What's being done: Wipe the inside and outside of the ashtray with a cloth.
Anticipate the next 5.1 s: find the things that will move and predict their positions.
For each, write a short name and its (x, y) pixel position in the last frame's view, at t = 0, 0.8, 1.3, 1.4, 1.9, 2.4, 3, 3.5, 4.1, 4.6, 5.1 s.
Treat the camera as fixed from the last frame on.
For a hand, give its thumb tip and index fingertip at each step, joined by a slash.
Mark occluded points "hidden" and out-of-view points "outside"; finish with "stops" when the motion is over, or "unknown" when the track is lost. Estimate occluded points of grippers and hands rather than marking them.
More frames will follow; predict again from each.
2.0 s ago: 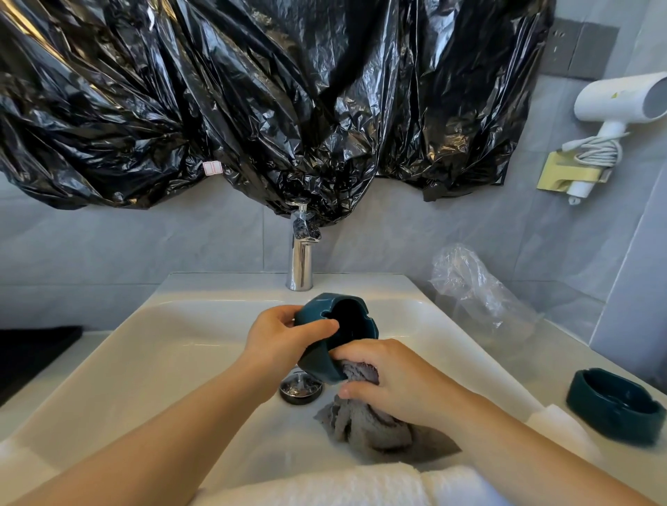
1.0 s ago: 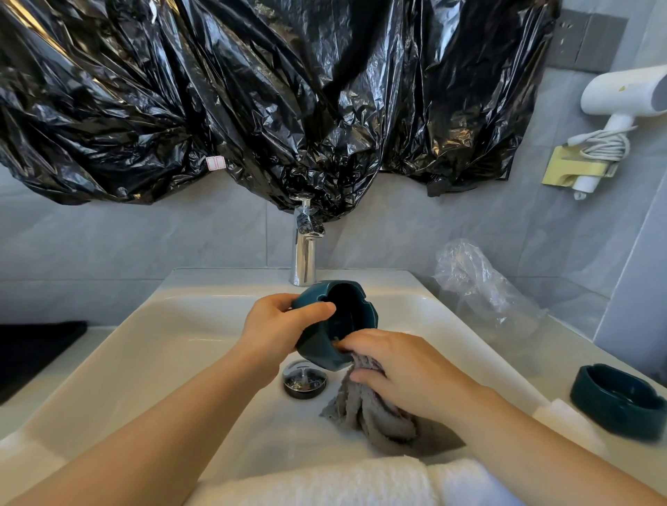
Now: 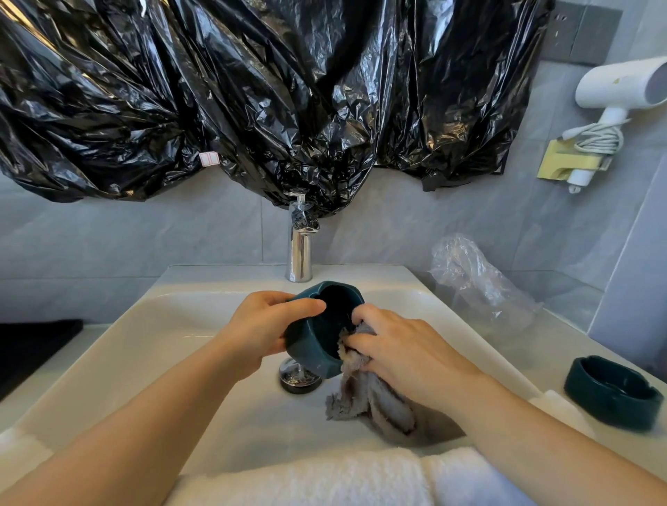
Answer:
dark teal ashtray: (326, 326) (331, 321) (331, 317) (327, 321) (341, 313) (325, 319) (325, 326) (327, 316) (329, 315) (335, 316) (330, 311)
gray cloth: (375, 398) (372, 400) (361, 400) (373, 399) (360, 394) (366, 398) (364, 404) (362, 399) (370, 398) (358, 401) (364, 399)
left hand: (325, 309)/(312, 307) (324, 303)/(316, 302) (325, 299)/(314, 307) (324, 298)/(312, 306) (333, 297)/(319, 302) (315, 298)/(301, 294) (320, 303)/(307, 301) (341, 299)/(314, 293) (321, 291)/(309, 295) (330, 293)/(319, 303) (325, 280)/(312, 291)
right hand: (360, 356)/(344, 342) (350, 365)/(340, 353) (330, 365)/(338, 360) (345, 361)/(341, 351) (329, 353)/(360, 360) (341, 359)/(327, 342) (341, 369)/(336, 363) (340, 360)/(338, 358) (343, 356)/(335, 344) (326, 367)/(344, 366) (339, 364)/(341, 359)

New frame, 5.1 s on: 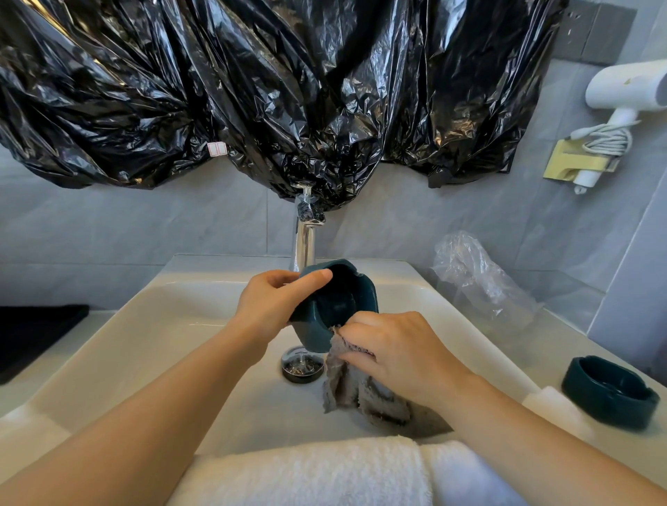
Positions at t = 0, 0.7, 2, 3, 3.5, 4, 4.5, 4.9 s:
dark teal ashtray: (333, 303) (328, 315) (335, 309) (337, 314) (345, 305) (327, 309) (326, 314) (335, 313)
left hand: (330, 272)/(316, 283) (324, 286)/(311, 302) (330, 291)/(316, 307) (335, 289)/(320, 306) (337, 304)/(318, 294) (323, 280)/(324, 286) (323, 276)/(325, 283) (334, 298)/(321, 300)
right hand: (341, 354)/(344, 350) (341, 360)/(334, 345) (349, 352)/(344, 347) (332, 367)/(345, 364) (339, 350)/(364, 352) (335, 369)/(326, 320) (347, 359)/(347, 352) (337, 360)/(349, 359)

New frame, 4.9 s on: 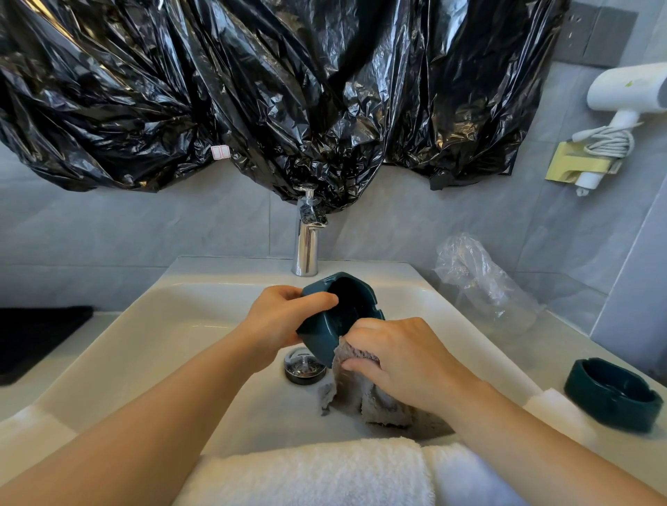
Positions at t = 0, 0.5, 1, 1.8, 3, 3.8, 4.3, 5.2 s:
dark teal ashtray: (338, 315) (332, 314) (323, 317) (300, 326) (310, 319) (320, 312) stops
gray cloth: (370, 395) (377, 391) (384, 379) (344, 348) (328, 360) (328, 358) (325, 363) (327, 364)
left hand: (336, 300)/(323, 302) (327, 287)/(320, 288) (317, 277)/(308, 281) (310, 271)/(315, 297) stops
right hand: (340, 361)/(352, 360) (354, 357)/(342, 343) (366, 337)/(359, 330) (361, 297)/(366, 278) (309, 363)/(319, 301) (303, 357)/(294, 328) (303, 361)/(295, 328) (302, 355)/(311, 289)

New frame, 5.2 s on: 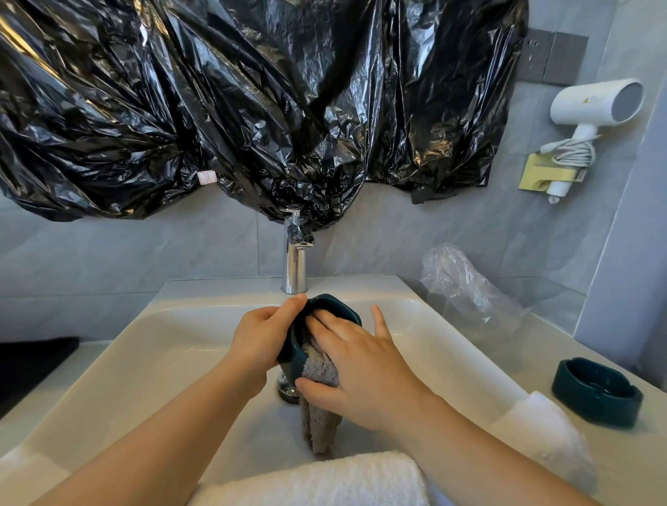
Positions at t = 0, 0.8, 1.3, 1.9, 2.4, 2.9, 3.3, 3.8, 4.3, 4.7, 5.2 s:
dark teal ashtray: (310, 329) (313, 337) (300, 330) (309, 322) (336, 330) (346, 340) (334, 343) (319, 361) (328, 370) (323, 373) (322, 373)
gray cloth: (320, 382) (330, 410) (337, 352) (392, 392) (384, 400) (389, 403) (383, 392) (372, 378) (371, 393) stops
left hand: (303, 293)/(308, 318) (310, 299)/(306, 313) (295, 289)/(296, 310) (282, 280)/(285, 300) (310, 292)/(310, 299) (337, 358)/(341, 339) (333, 338)/(327, 342) (324, 330)/(319, 345) (335, 342)/(330, 354) stops
right hand: (294, 374)/(301, 308) (300, 383)/(311, 371) (341, 316)/(344, 322) (359, 327)/(367, 315) (365, 319)/(371, 354) (381, 322)/(395, 350) (373, 311)/(366, 332) (371, 311)/(391, 281) (355, 328)/(351, 323) (348, 336)/(344, 323) (346, 330)/(340, 319)

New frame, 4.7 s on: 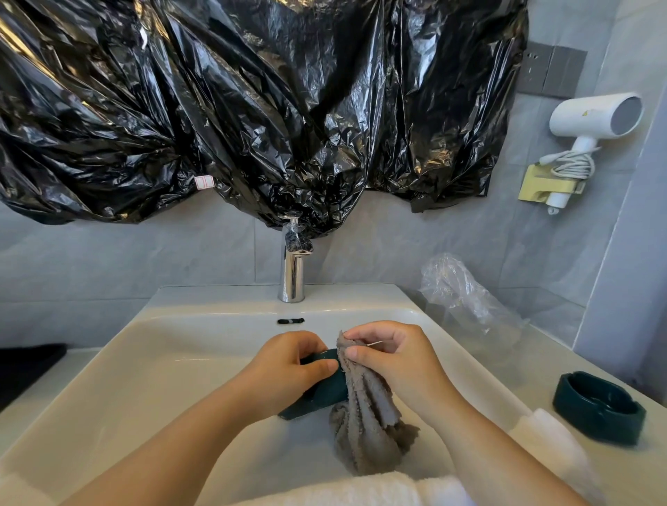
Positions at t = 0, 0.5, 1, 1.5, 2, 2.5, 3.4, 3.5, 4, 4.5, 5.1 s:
dark teal ashtray: (320, 387) (319, 386) (320, 366) (324, 353) (322, 378) (327, 383) (318, 374) (318, 378) (322, 371) (327, 374) (322, 378)
left hand: (332, 357)/(327, 369) (336, 354)/(330, 368) (325, 337)/(324, 348) (319, 328)/(320, 340) (331, 347)/(329, 364) (335, 355)/(339, 366) (335, 338)/(334, 351) (333, 339)/(338, 350) (329, 347)/(329, 358) (335, 350)/(335, 362) (327, 354)/(331, 361)
right hand: (346, 348)/(342, 335) (344, 342)/(338, 330) (349, 337)/(342, 321) (370, 327)/(356, 313) (360, 334)/(350, 322) (357, 331)/(342, 319) (361, 337)/(343, 327) (356, 339)/(339, 329) (364, 333)/(346, 317) (370, 334)/(352, 325) (357, 332)/(341, 320)

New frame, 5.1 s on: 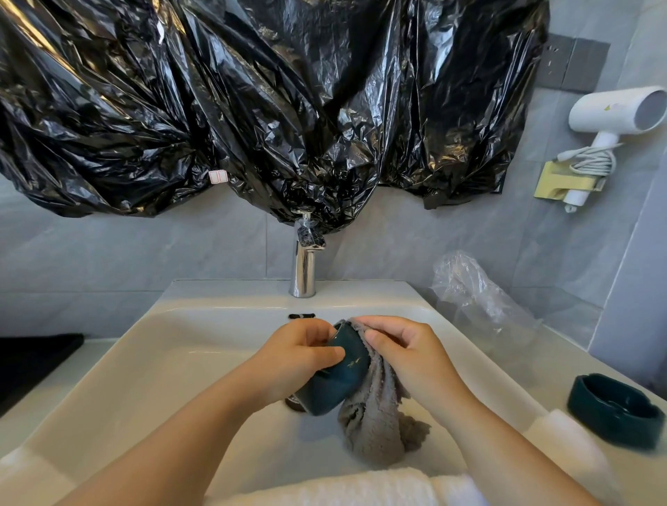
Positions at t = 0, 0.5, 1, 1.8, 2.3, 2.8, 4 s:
dark teal ashtray: (335, 372) (334, 381) (329, 379) (329, 374) (335, 370) (326, 377) (332, 386)
left hand: (339, 349)/(343, 356) (339, 357)/(346, 361) (342, 343)/(344, 355) (345, 339)/(350, 350) (343, 345)/(345, 361) (340, 338)/(340, 355) (354, 351)/(356, 361)
right hand: (369, 327)/(354, 315) (359, 332)/(341, 319) (369, 335)/(352, 326) (369, 332)/(352, 325) (372, 327)/(356, 315) (364, 329)/(346, 319) (369, 335)/(347, 329)

